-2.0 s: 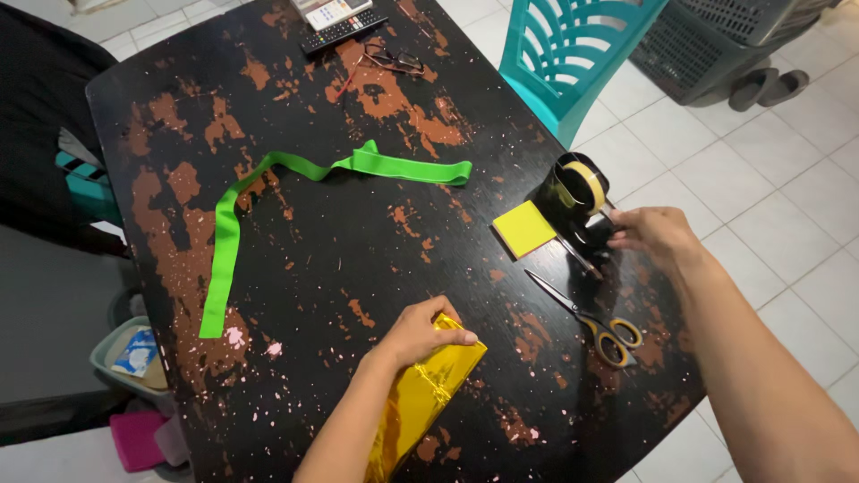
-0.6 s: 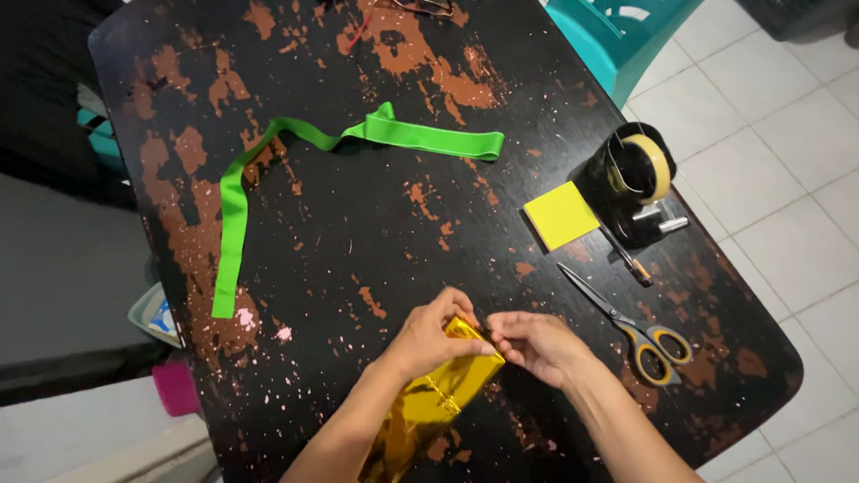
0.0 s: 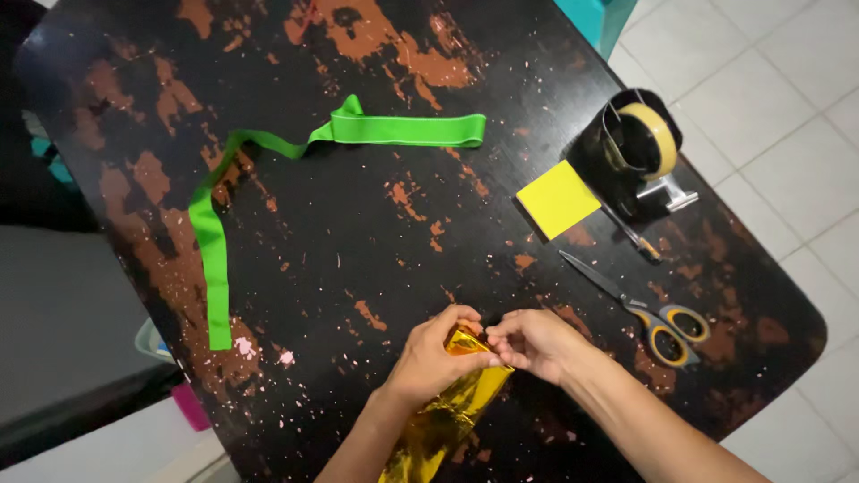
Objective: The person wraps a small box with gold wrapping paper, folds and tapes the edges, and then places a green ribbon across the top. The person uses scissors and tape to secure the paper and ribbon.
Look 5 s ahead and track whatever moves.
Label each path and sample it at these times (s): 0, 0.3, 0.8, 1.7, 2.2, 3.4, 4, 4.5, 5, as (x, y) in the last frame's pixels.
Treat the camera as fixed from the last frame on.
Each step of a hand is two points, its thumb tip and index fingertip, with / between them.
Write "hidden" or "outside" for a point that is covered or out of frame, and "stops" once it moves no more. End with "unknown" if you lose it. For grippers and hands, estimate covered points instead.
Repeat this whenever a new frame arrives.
box wrapped in gold paper: (443, 409) (445, 416) (485, 448) outside outside outside outside outside outside
small piece of clear tape: (485, 331) (489, 335) (495, 416) (500, 416) (502, 403) (511, 439) hidden hidden hidden
left hand: (493, 360)/(475, 320) (487, 392)/(466, 328) (502, 471)/(488, 402) (510, 477)/(500, 406) (516, 474)/(506, 413) (517, 478)/(508, 428) outside outside outside/(380, 477)
right hand: (495, 330)/(499, 331) (507, 334)/(519, 343) (512, 414)/(527, 415) (511, 416)/(517, 415) (505, 409)/(511, 410) (517, 462)/(514, 442) outside/(464, 429) outside outside

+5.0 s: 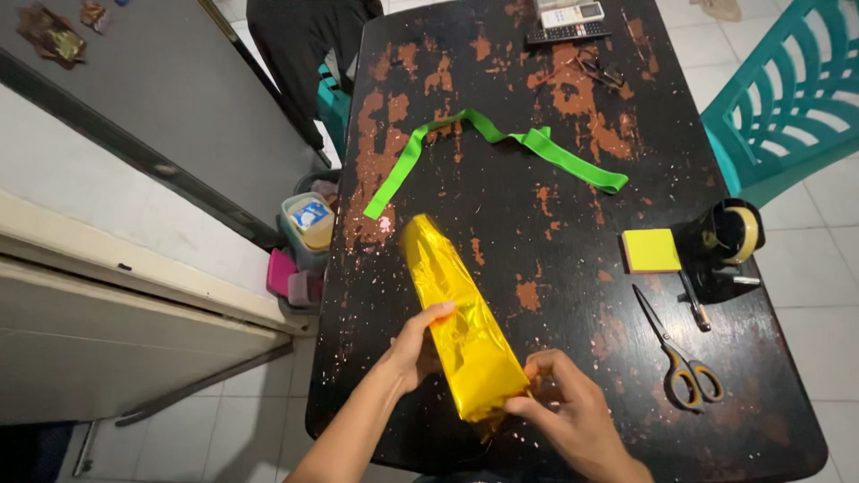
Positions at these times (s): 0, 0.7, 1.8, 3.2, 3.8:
box wrapped in gold paper: (463, 329) (524, 315) (524, 305) (510, 321) (509, 312)
left hand: (449, 307)/(465, 315) (515, 364)/(488, 276) (530, 358)/(476, 253) (537, 381)/(484, 263) (536, 363)/(488, 263)
right hand: (515, 402)/(526, 374) (531, 359)/(527, 330) (550, 357)/(564, 295) (568, 334)/(544, 278) (556, 334)/(547, 317)

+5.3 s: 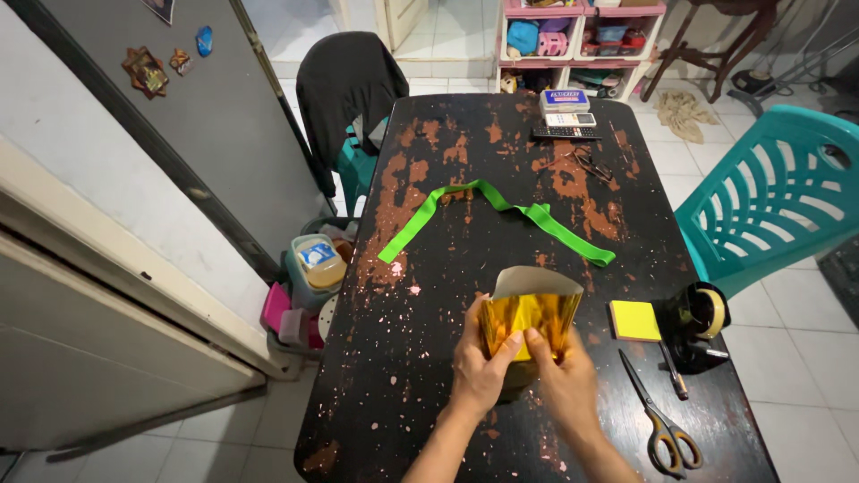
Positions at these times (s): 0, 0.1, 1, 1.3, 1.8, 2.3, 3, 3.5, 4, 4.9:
left hand: (515, 336)/(487, 299) (516, 335)/(486, 297) (507, 333)/(477, 299) (505, 331)/(475, 298) (509, 332)/(475, 297) (497, 325)/(474, 299) (491, 332)/(475, 303) stops
right hand: (533, 331)/(540, 317) (539, 329)/(534, 329) (539, 333)/(534, 332) (553, 349)/(545, 332) (548, 328)/(552, 334) (532, 338)/(531, 328) (485, 287)/(504, 280) (539, 265)/(556, 246) (539, 327)/(539, 311) (503, 363)/(493, 312)

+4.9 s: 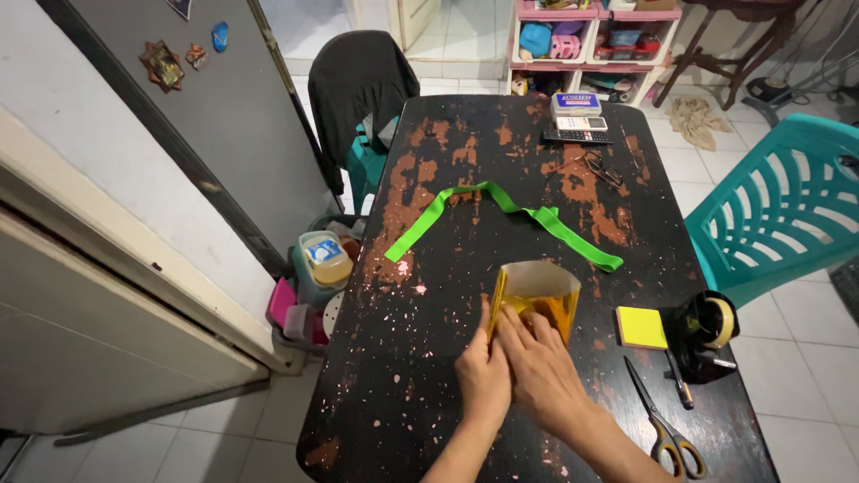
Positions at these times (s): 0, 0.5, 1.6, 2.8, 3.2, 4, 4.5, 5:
box wrapped in gold paper: (532, 329) (528, 326) (519, 341) (518, 333) (525, 335) (520, 333) (521, 329) (525, 323)
left hand: (495, 335)/(484, 304) (495, 342)/(461, 296) (497, 333)/(476, 285) (563, 357)/(549, 331) (569, 362)/(544, 324) (492, 333)/(480, 314) (504, 330)/(479, 311) (503, 331)/(482, 304)
right hand: (510, 365)/(502, 313) (502, 361)/(495, 322) (555, 358)/(592, 323) (555, 319)/(569, 336) (594, 269)/(594, 275) (536, 341)/(552, 328) (538, 334)/(544, 324) (540, 339)/(574, 311)

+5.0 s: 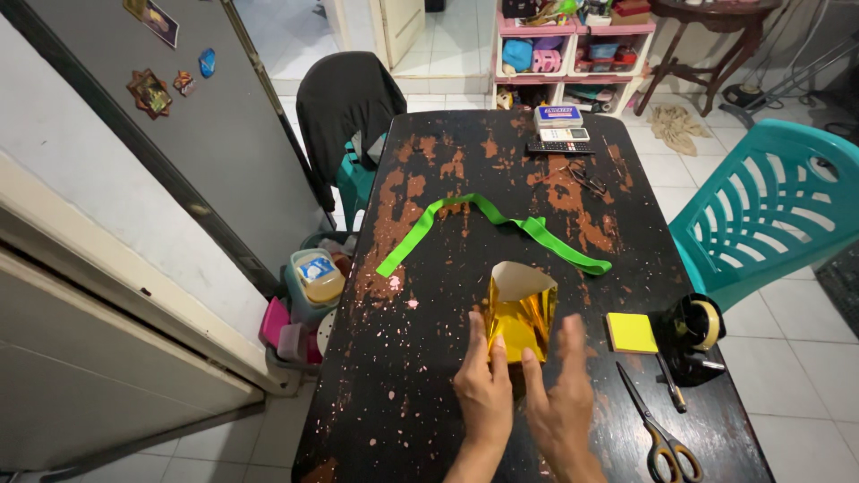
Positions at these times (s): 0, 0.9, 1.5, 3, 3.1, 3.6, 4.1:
box wrapped in gold paper: (517, 333) (527, 336) (511, 352) stops
left hand: (496, 341)/(474, 315) (510, 347)/(501, 325) (500, 322)/(502, 303) (536, 297)/(544, 287) (552, 281)/(555, 274) (512, 324)/(504, 301) (507, 327)/(518, 311)
right hand: (531, 347)/(563, 318) (516, 339)/(570, 312) (519, 331)/(529, 330) (536, 323)/(536, 333) (535, 322)/(535, 336) (538, 320)/(543, 325) (537, 357)/(549, 327)

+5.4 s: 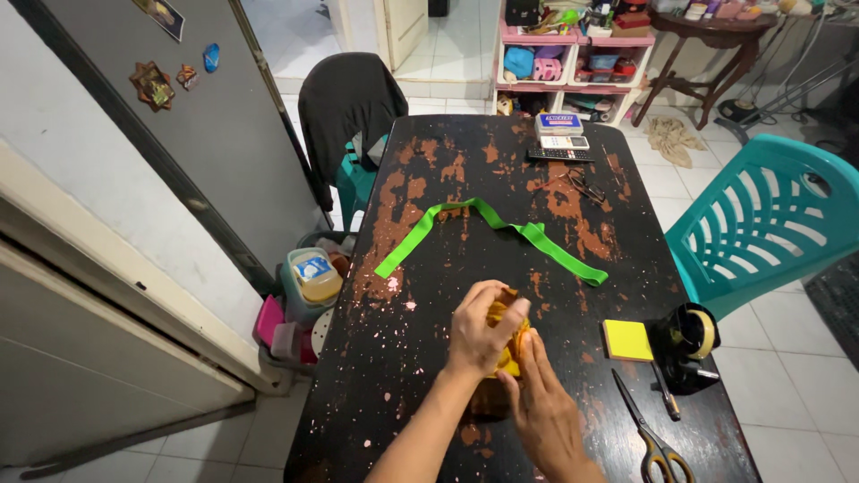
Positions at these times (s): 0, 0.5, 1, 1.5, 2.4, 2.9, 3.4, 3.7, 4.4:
box wrapped in gold paper: (505, 352) (505, 356) (505, 356) (511, 353) (509, 353) (511, 351) (512, 339) stops
left hand: (518, 303)/(508, 296) (505, 301)/(505, 295) (495, 306)/(497, 293) (507, 338)/(505, 309) (493, 306)/(508, 289) (519, 329)/(493, 297) (515, 317)/(497, 282) stops
right hand: (507, 376)/(530, 334) (518, 363)/(533, 333) (521, 325)/(514, 321) (522, 321)/(516, 320) (519, 319)/(514, 320) (517, 318)/(514, 316) (523, 299)/(517, 302) (528, 302)/(525, 300) (524, 293)/(526, 296)

